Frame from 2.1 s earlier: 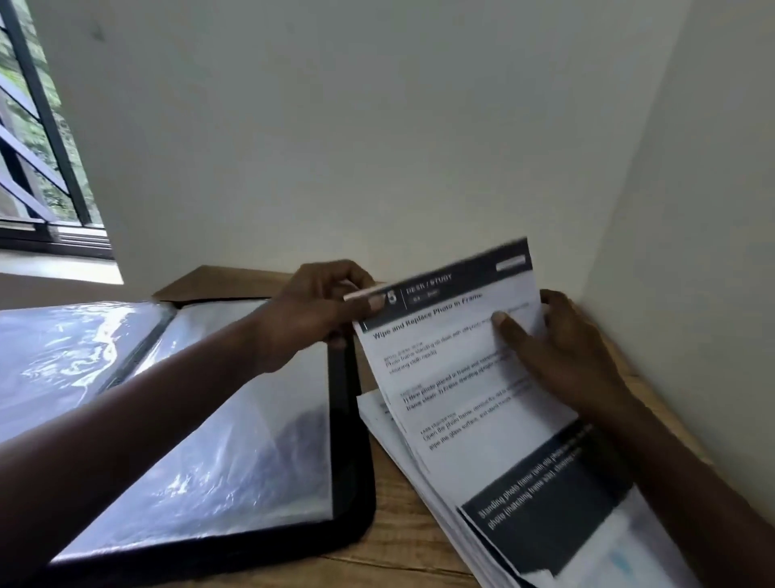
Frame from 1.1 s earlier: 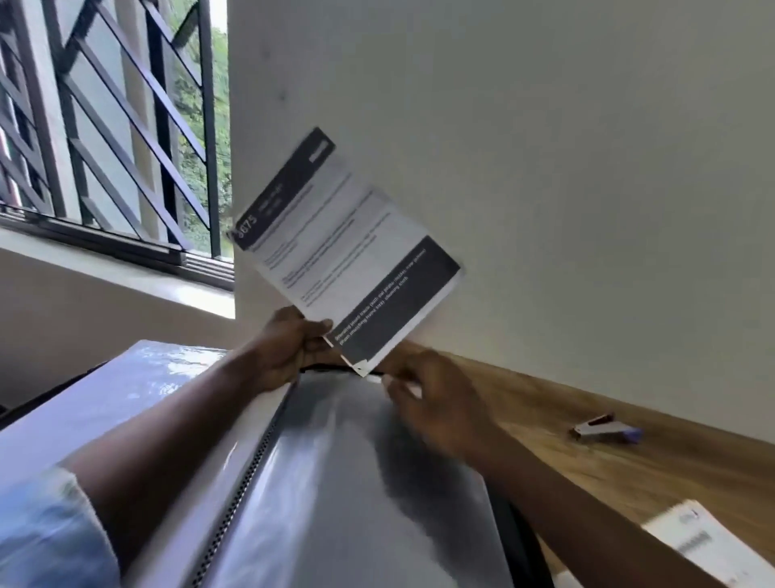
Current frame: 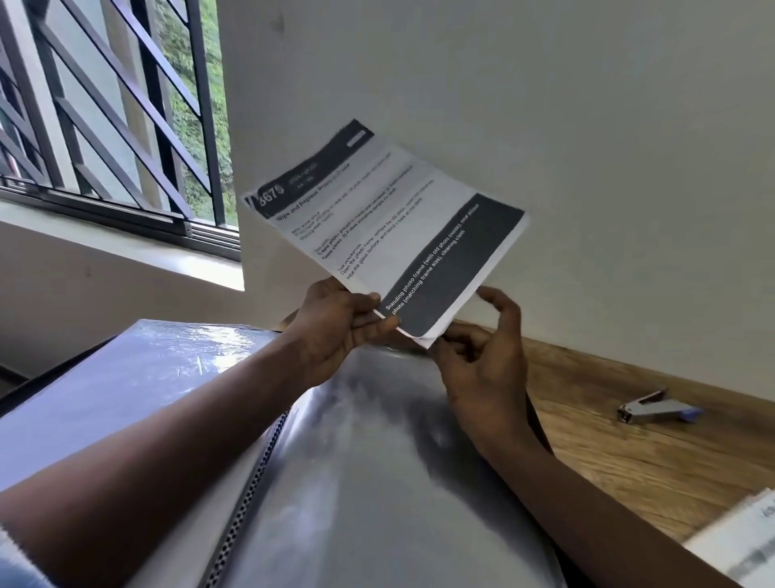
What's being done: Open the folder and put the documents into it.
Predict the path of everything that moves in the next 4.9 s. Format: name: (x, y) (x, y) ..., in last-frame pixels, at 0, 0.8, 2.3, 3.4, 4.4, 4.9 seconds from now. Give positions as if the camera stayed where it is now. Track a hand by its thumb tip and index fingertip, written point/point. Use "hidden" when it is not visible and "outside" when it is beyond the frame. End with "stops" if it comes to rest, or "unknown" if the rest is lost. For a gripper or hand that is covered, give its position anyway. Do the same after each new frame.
printed document with black bands: (387, 228) (391, 228) (456, 232) (304, 197) (375, 216) (382, 234)
left hand: (379, 304)/(383, 286) (378, 315)/(382, 299) (373, 298)/(384, 275) (304, 293)/(309, 278) (375, 323)/(374, 306) (362, 331)/(367, 315)
right hand: (434, 337)/(473, 287) (422, 343)/(421, 326) (482, 306)/(498, 282) (400, 371)/(407, 345) (434, 360)/(435, 363) (427, 344)/(453, 342)

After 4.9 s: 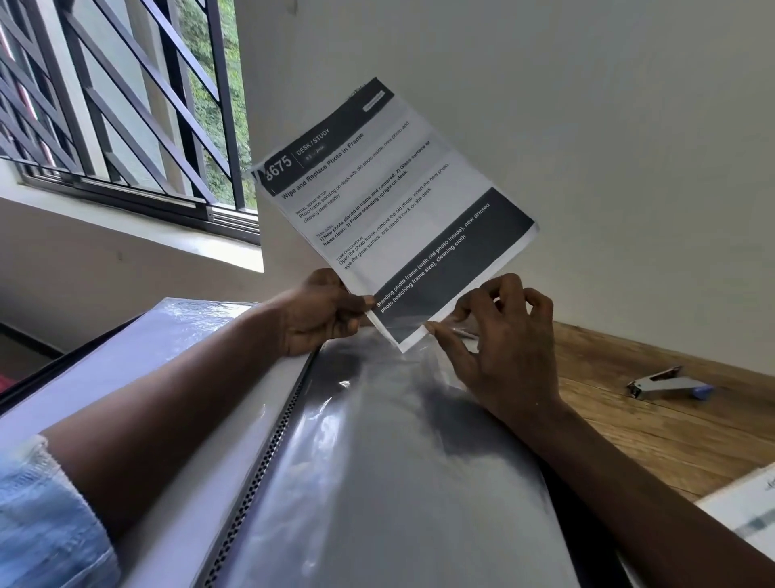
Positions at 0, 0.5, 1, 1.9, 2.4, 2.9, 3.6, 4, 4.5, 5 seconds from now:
printed document with black bands: (394, 212) (397, 208) (404, 230) (413, 225) (417, 221) (423, 241) (406, 256) (417, 297) (411, 289) (407, 287)
left hand: (375, 306)/(380, 292) (380, 302)/(387, 293) (356, 305)/(362, 285) (364, 315)/(378, 299) (360, 317)/(370, 301) (353, 318)/(369, 300) (330, 320)/(351, 304) (438, 256)/(506, 223) (462, 298)/(469, 308) (445, 279)/(477, 294)
right hand: (437, 317)/(462, 316) (459, 317)/(457, 311) (456, 311)/(466, 306) (387, 351)/(385, 350) (385, 352)/(390, 362) (389, 346)/(375, 341) (481, 308)/(476, 315) (469, 296)/(467, 290) (535, 243)/(520, 268) (482, 338)/(477, 331)

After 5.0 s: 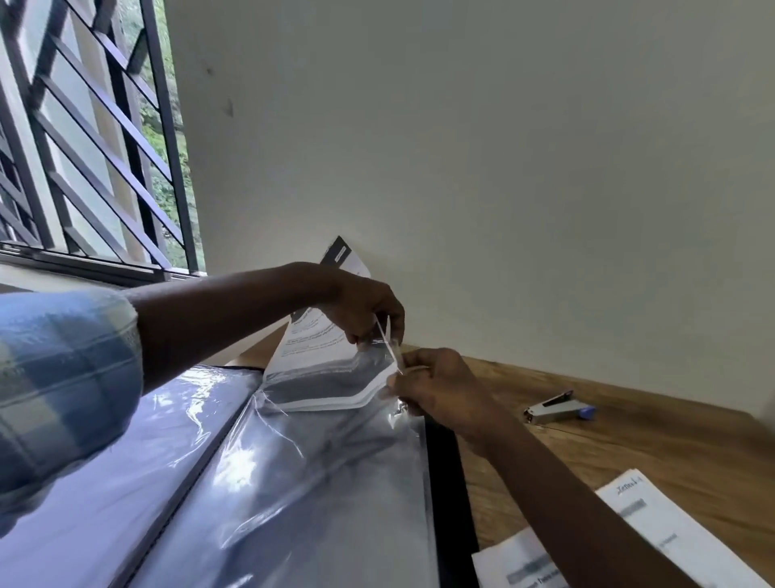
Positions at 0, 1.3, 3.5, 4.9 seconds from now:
printed document with black bands: (327, 339) (330, 412) hidden hidden
white papers with blue spots: (654, 546) (654, 546) (654, 546) outside
left hand: (360, 330)/(390, 341) (385, 348)/(411, 350) (67, 566)/(101, 485) outside/(536, 571)
right hand: (388, 381)/(385, 374) (390, 382)/(395, 384) outside/(155, 551) outside

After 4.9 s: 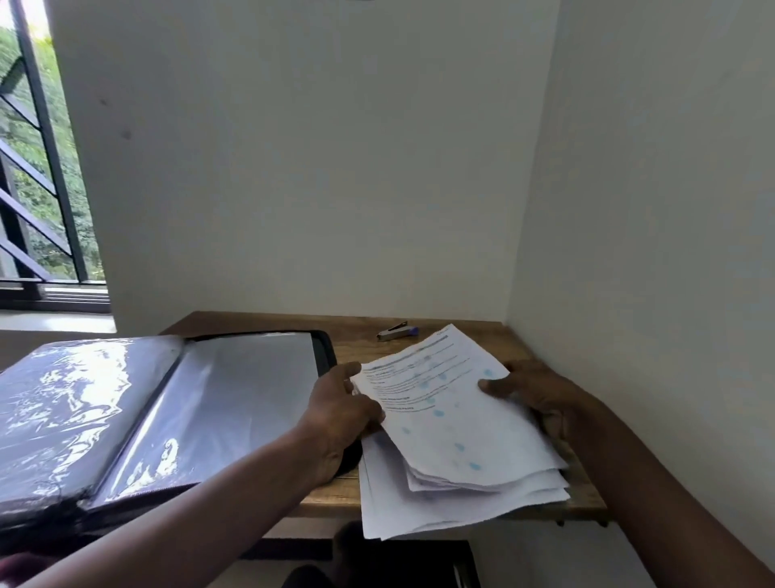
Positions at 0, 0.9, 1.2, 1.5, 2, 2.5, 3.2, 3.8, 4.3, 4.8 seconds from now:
white papers with blue spots: (458, 430) (424, 319) (417, 333) (378, 287) (227, 250) (217, 271) (226, 260) (247, 288) (244, 306) (243, 342)
left hand: (380, 418)/(364, 375) (373, 285)/(373, 276) (366, 323)/(373, 309) (324, 292)/(335, 276) (190, 286)/(194, 267) (190, 310)/(191, 298) (213, 298)/(211, 285) (208, 314)/(217, 310) (190, 329)/(201, 323) (272, 301)/(302, 296)
right hand: (473, 391)/(475, 383) (454, 294)/(462, 288) (451, 318)/(453, 307) (409, 273)/(408, 272) (267, 305)/(267, 292) (257, 339)/(255, 340) (263, 323)/(266, 325) (268, 318)/(286, 320) (296, 302)/(297, 310) (292, 312)/(292, 306)

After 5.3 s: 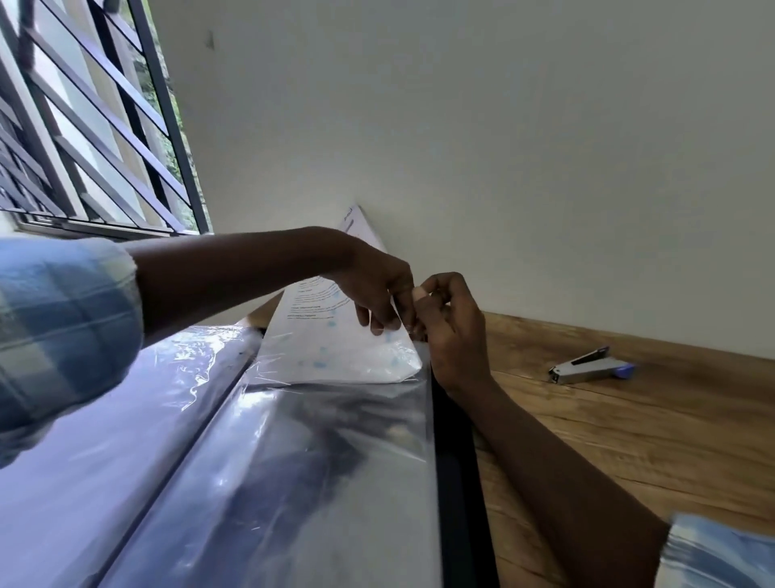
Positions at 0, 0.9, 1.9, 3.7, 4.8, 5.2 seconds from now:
white papers with blue spots: (339, 318) (343, 315) (315, 436) hidden hidden hidden
black zip folder with plastic sleeves: (206, 455) (206, 455) (206, 455) outside (247, 389) (287, 391)
left hand: (390, 323)/(403, 334) (381, 275)/(393, 285) (396, 290)/(386, 319) outside/(398, 422) (138, 361)/(176, 362) (158, 380)/(178, 372)
right hand: (419, 288)/(425, 295) (402, 330)/(412, 343) (410, 324)/(414, 333) (508, 500)/(492, 463) (133, 545)/(153, 519) (93, 479)/(120, 491)

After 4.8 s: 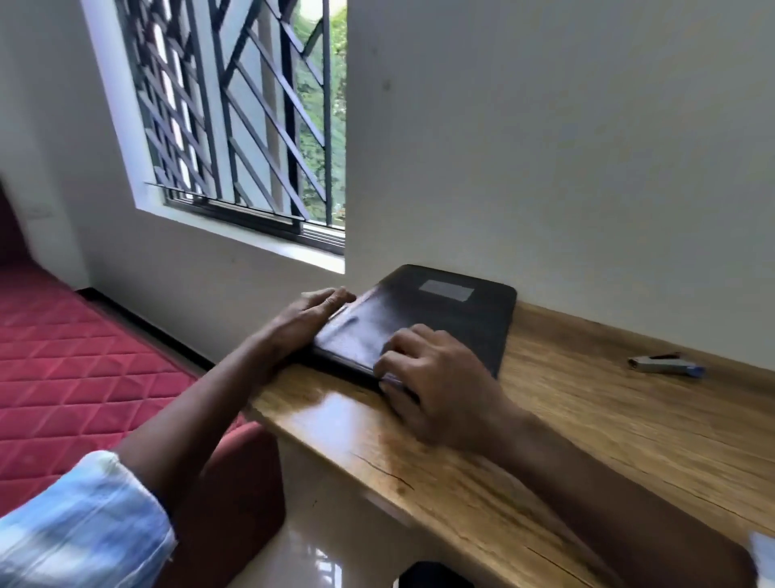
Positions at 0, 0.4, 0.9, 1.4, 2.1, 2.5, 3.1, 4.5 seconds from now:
black zip folder with plastic sleeves: (418, 321) (430, 335) (426, 332) (421, 330) (419, 331) (420, 331) (413, 338) (377, 379)
left hand: (350, 291)/(357, 302) (343, 312)/(351, 310) (353, 330)/(358, 317) (354, 327)/(360, 315) (497, 338)/(480, 327) (495, 341)/(483, 318) (496, 351)/(487, 321) (508, 333)/(486, 308)
right hand: (381, 381)/(377, 378) (321, 358)/(329, 372) (314, 372)/(327, 361) (433, 394)/(441, 391) (490, 393)/(496, 411) (486, 391)/(487, 405) (513, 345)/(511, 345) (533, 330)/(522, 325)

